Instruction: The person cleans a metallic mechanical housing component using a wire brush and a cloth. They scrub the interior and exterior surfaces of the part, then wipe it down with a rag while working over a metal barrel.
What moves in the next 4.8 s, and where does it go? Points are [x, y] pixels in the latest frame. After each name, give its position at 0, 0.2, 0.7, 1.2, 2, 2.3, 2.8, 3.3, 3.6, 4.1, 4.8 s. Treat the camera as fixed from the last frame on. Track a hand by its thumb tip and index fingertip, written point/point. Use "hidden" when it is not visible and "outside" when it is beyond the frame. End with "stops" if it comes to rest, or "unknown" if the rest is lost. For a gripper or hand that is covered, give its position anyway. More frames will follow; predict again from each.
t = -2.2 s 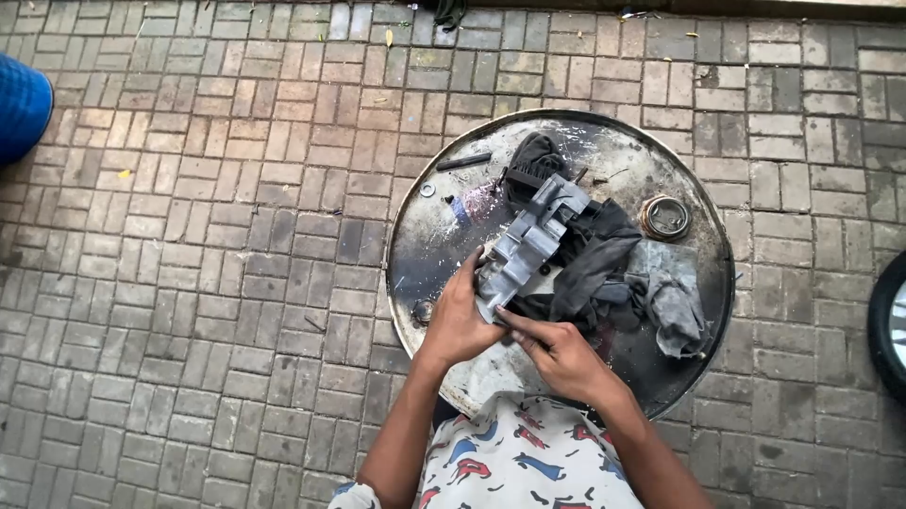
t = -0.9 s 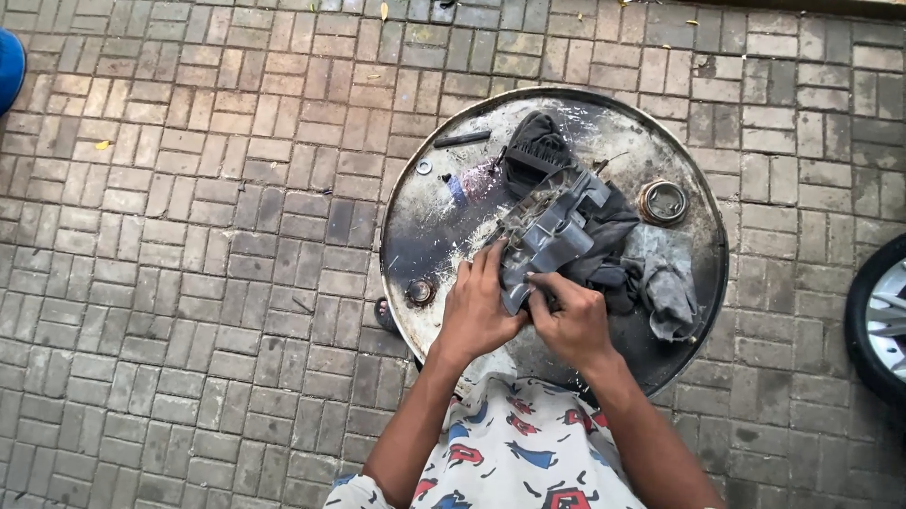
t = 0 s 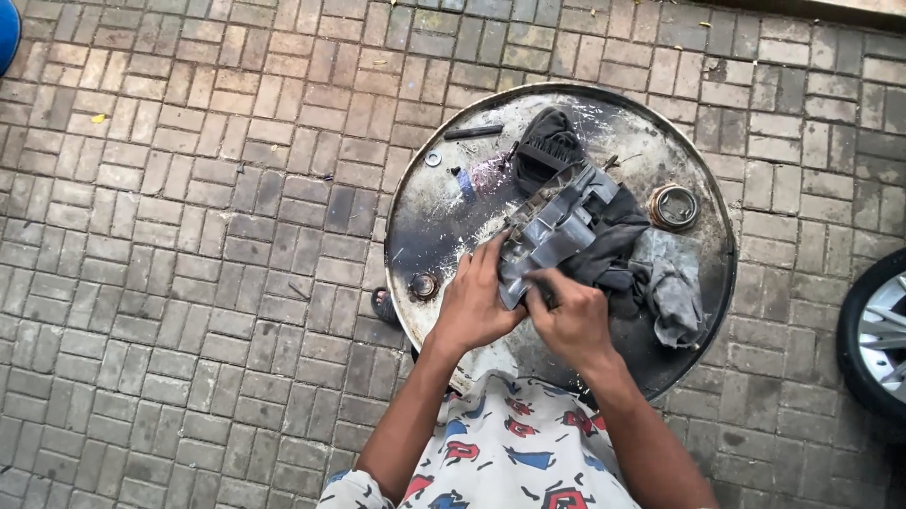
gray metal engine housing: [558, 230] [555, 230] [556, 230] [555, 229] [550, 228] [550, 229] [553, 229] [554, 230] [552, 216] [560, 230] [566, 249]
small dark abrasive scrap: [542, 290] [539, 290] [548, 288] [548, 290] [532, 298] [540, 292] [539, 287] [534, 289] [516, 264] [547, 291] [556, 329]
left hand: [519, 310]/[507, 235] [518, 308]/[507, 233] [519, 311]/[507, 234] [518, 311]/[506, 234] [515, 306]/[503, 232] [514, 309]/[502, 234] [514, 309]/[504, 232] [520, 310]/[508, 235] [510, 299]/[501, 230] [534, 312]/[521, 241] [539, 328]/[535, 274]
right hand: [528, 287]/[525, 283] [522, 291]/[517, 285] [538, 284]/[533, 278] [535, 286]/[530, 284] [518, 292]/[509, 290] [528, 289]/[521, 284] [524, 284]/[519, 278] [524, 286]/[519, 277] [506, 274]/[509, 255] [539, 300]/[540, 281] [548, 322]/[550, 318]

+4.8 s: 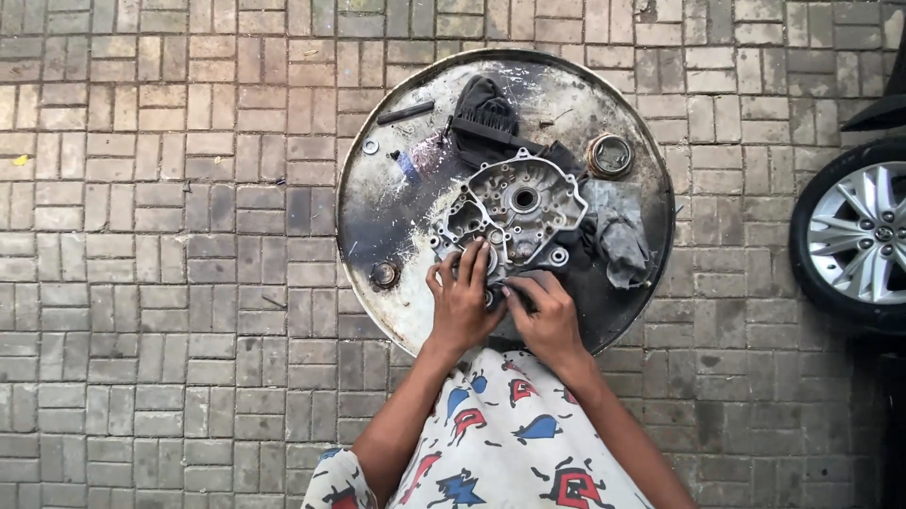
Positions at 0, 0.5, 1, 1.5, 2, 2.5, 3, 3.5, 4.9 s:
left hand: [501, 295]/[487, 244] [468, 265]/[459, 242] [474, 225]/[455, 208] stops
right hand: [505, 288]/[506, 283] [502, 299]/[502, 293] [498, 298]/[495, 295] stops

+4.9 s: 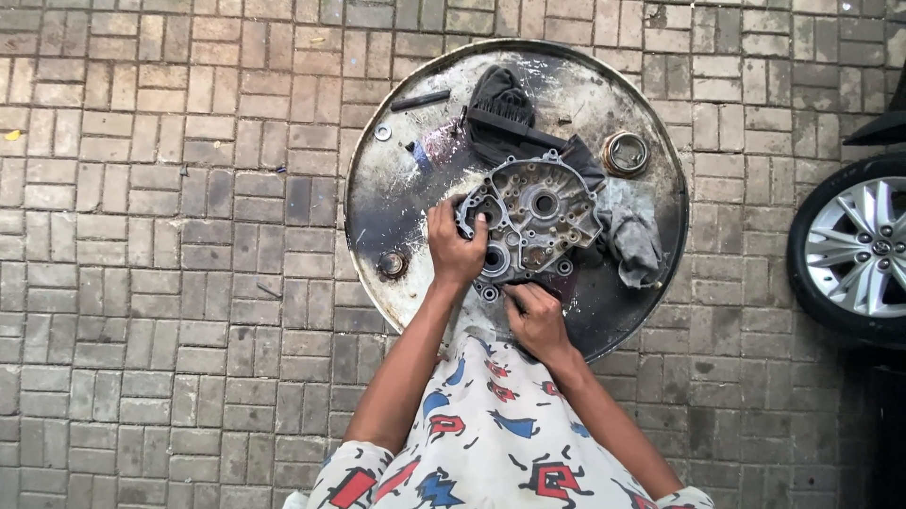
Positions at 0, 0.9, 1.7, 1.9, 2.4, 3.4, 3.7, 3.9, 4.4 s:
small dark abrasive scrap: [514, 298] [519, 290] [519, 291] [526, 290] [522, 292] [516, 286] stops
right hand: [507, 297]/[504, 296] [517, 287]/[511, 283] [508, 286]/[507, 285] [513, 284]/[515, 283] [509, 286]/[510, 281] [512, 282]/[509, 277] [512, 281]/[511, 273] [510, 278]/[508, 270] [515, 289]/[510, 280]

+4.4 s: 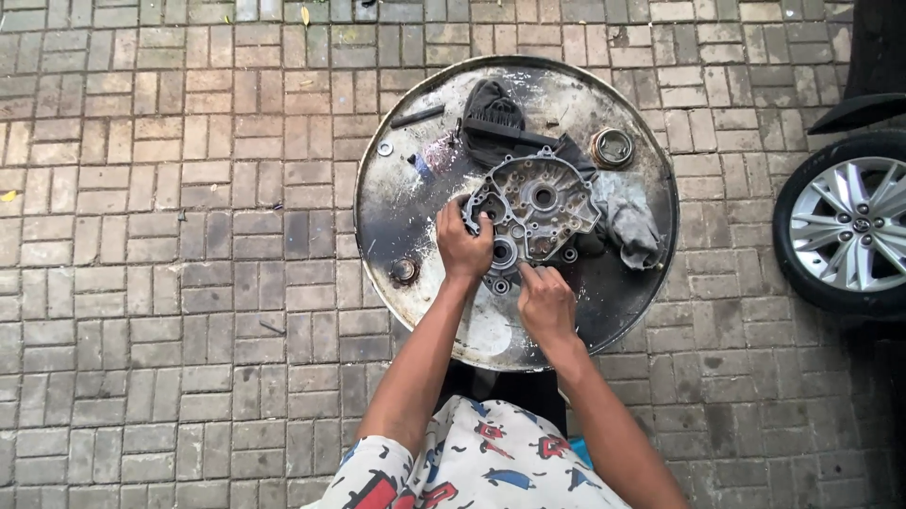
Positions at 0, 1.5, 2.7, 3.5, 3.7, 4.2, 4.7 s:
small dark abrasive scrap: [524, 274] [517, 283] [512, 282] [512, 266] [511, 257] [515, 266] [512, 258]
right hand: [525, 280]/[519, 272] [510, 280]/[507, 278] [501, 281]/[503, 282] [512, 273]/[508, 260] [513, 261]/[504, 248] [519, 278]/[509, 263] [519, 274]/[506, 258]

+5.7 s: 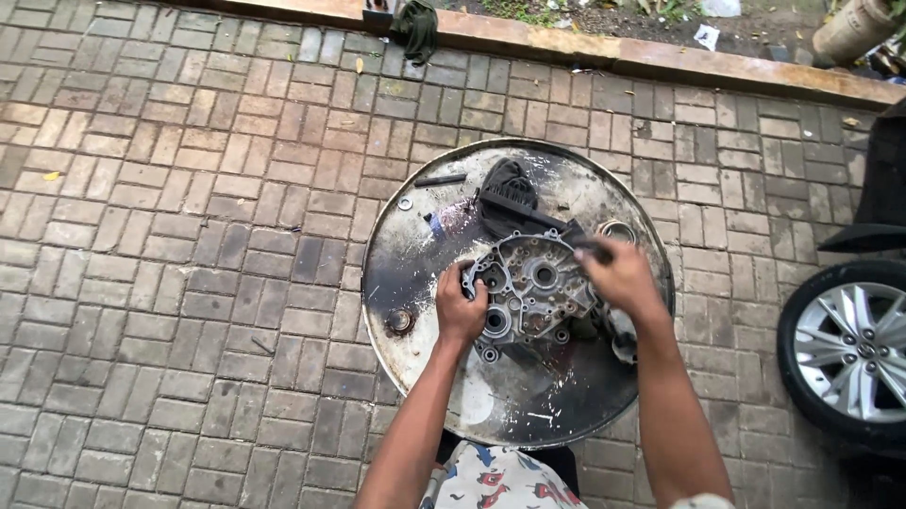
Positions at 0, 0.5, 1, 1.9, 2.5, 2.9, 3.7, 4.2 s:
black-handled wire brush: [517, 208] [520, 194] [544, 275] [515, 347] [510, 353] [507, 342] [506, 338] [501, 316]
left hand: [480, 284]/[475, 265] [478, 287]/[474, 268] [477, 281]/[474, 266] [464, 276]/[471, 268] stops
right hand: [569, 261]/[567, 246] [548, 211]/[541, 198] [537, 304]/[547, 266] [511, 371]/[522, 335] [507, 376]/[514, 340] [501, 372]/[504, 336] [504, 362]/[506, 331] [500, 344]/[502, 310]

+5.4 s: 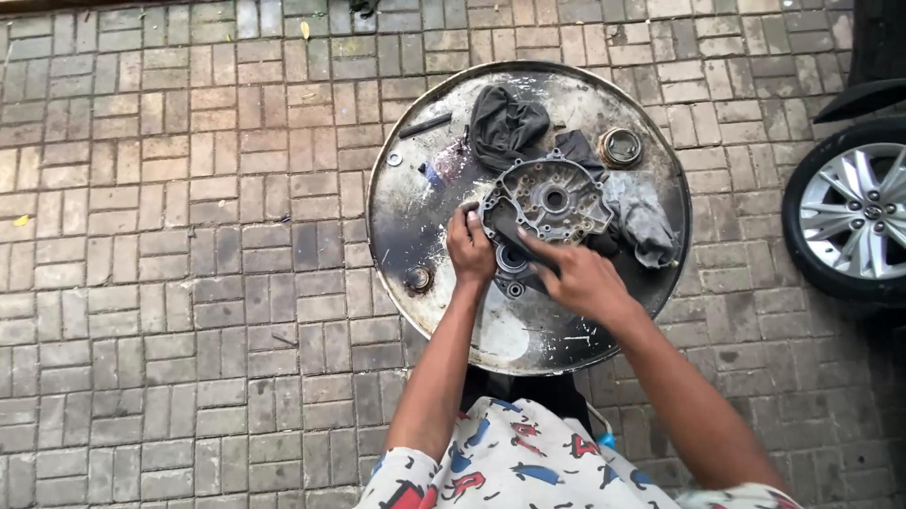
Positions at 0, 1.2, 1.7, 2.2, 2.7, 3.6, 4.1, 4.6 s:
black-handled wire brush: [520, 242] [525, 236] [508, 193] [507, 207] [587, 223] [570, 220] [549, 203] [546, 188]
left hand: [473, 216]/[480, 207] [469, 216]/[479, 207] [468, 216]/[478, 207] [465, 214]/[475, 205] [472, 205]/[469, 199] [502, 190]/[482, 201] stops
right hand: [533, 273]/[517, 242] [540, 266]/[526, 228] [505, 220]/[504, 189] [512, 231]/[504, 201] [595, 248]/[590, 217] [590, 247]/[570, 221] [556, 228]/[542, 201] [548, 212]/[537, 191]

